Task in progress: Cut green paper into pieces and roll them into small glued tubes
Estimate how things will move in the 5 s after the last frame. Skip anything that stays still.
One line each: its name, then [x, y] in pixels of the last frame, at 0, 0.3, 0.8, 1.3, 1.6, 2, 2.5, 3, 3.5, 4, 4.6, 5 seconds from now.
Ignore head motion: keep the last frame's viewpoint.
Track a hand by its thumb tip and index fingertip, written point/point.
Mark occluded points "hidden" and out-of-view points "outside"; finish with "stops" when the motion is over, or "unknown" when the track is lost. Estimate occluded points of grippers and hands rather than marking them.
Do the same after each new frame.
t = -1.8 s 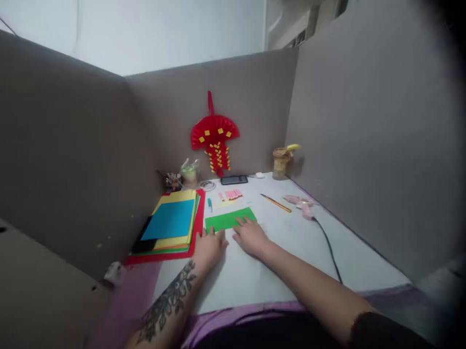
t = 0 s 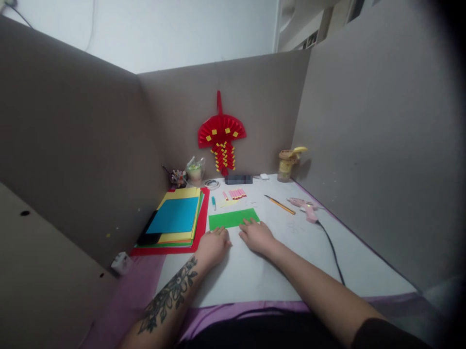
green paper strip: [234, 218] [233, 219] [233, 219] [233, 218] [233, 218] [233, 216] [233, 217] [234, 215] [217, 211] [215, 218] stops
orange craft knife: [280, 205] [280, 205] [272, 199] [269, 202] [250, 216] [249, 215] [252, 212] [251, 213] [255, 212] [252, 214] [255, 217] [252, 220]
left hand: [228, 242]/[228, 234] [220, 239]/[217, 237] [215, 232]/[214, 233] unknown
right hand: [241, 232]/[240, 228] [259, 224]/[259, 227] [268, 206]/[272, 201] [273, 208]/[271, 206] [255, 216]/[255, 218] [256, 216]/[255, 219] [258, 213]/[256, 215] [257, 214]/[256, 216] [254, 216]/[253, 213] [256, 216]/[252, 215] [258, 217]/[254, 217] [256, 220]/[251, 219]

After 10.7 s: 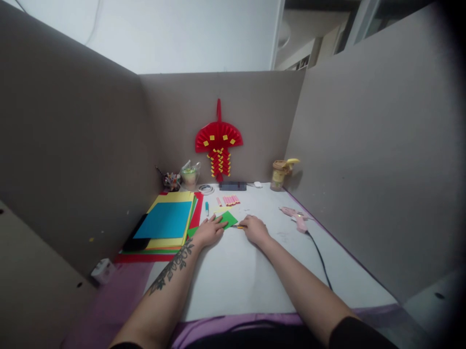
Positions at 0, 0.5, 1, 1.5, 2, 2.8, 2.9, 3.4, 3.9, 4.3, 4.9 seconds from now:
orange craft knife: [242, 227] [245, 225] [244, 224] [240, 227] [240, 231] [237, 233] [237, 232] [235, 235] [227, 243] [222, 249] [232, 242]
right hand: [246, 227]/[239, 226] [248, 225]/[242, 225] [247, 225]/[239, 224] [245, 227]/[239, 227] [244, 229]/[236, 229] [240, 232]/[234, 233] [241, 232]/[234, 233] [238, 234]/[232, 235] [231, 241]/[225, 243] [225, 248]/[219, 249] [235, 240]/[226, 241]

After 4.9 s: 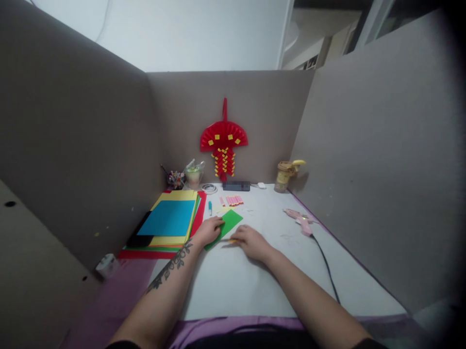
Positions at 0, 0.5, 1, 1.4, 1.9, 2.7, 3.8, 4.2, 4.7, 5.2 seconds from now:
green paper strip: [226, 224] [220, 228] [223, 219] [229, 231] [227, 227] [241, 225] [238, 233] [236, 236] [228, 229] [156, 205]
green paper strip: hidden hidden hidden hidden hidden hidden [223, 229] [186, 227] [178, 229] [178, 229]
orange craft knife: [235, 241] [276, 214] [285, 227] stops
left hand: [219, 228]/[225, 222] [215, 231]/[211, 220] [218, 221]/[213, 225] [226, 223]/[219, 226] [224, 219]/[218, 223] [229, 220]/[232, 222] [223, 222]/[221, 226] [183, 211]/[179, 202] [226, 228]/[226, 220] [163, 208]/[161, 207]
right hand: [238, 240]/[229, 240] [272, 220]/[271, 211] [237, 226]/[238, 218] [235, 228]/[240, 231] [236, 228]/[241, 233] [246, 217]/[246, 218] [247, 217]/[251, 226] [244, 220]/[247, 227] [248, 216]/[245, 220] [240, 225]/[239, 228]

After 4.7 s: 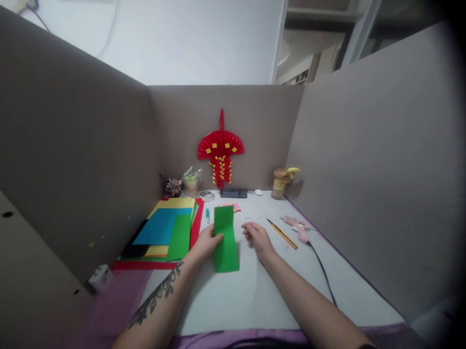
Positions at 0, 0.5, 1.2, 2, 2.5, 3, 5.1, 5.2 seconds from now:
green paper strip: [226, 238] [153, 214] [237, 246] [233, 246] [233, 248] [232, 248] [234, 252] [234, 252]
blue paper sheet: [161, 227] [161, 227] [161, 227] [157, 226] [169, 211] [178, 211] [179, 217] [179, 217]
red-handled scissors: hidden hidden hidden hidden hidden [173, 232] [243, 227] [240, 230]
left hand: [224, 236]/[224, 228] [161, 216]/[159, 215] [206, 222]/[205, 221] [157, 232]/[158, 230] [178, 230]/[173, 218] [159, 226]/[154, 215] [168, 222]/[169, 221] [169, 222]/[169, 223]
right hand: [246, 224]/[243, 228] [238, 234]/[237, 236] [234, 241]/[234, 233] [233, 244]/[231, 234] [232, 244]/[230, 237] [231, 244]/[230, 236] [240, 231]/[239, 232] [237, 234]/[237, 236]

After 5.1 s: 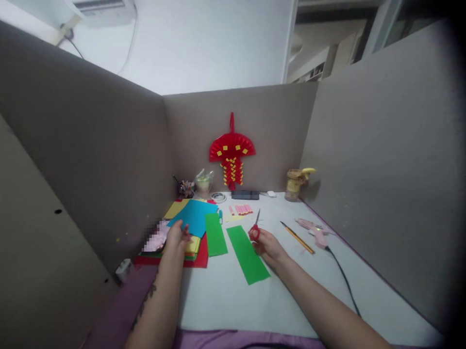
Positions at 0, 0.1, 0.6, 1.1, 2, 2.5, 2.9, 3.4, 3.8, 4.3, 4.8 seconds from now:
green paper strip: [247, 253] [247, 253] [247, 253] [247, 253] [239, 223] [239, 235] [242, 237] [244, 239] stops
blue paper sheet: [193, 217] [193, 217] [178, 217] [178, 222] stops
left hand: [182, 221]/[183, 220] [184, 222]/[183, 222] [176, 219]/[168, 217] [234, 234]/[223, 224] [238, 221]/[234, 208] [237, 228]/[231, 212] [237, 233]/[232, 214] [238, 235]/[233, 214] stops

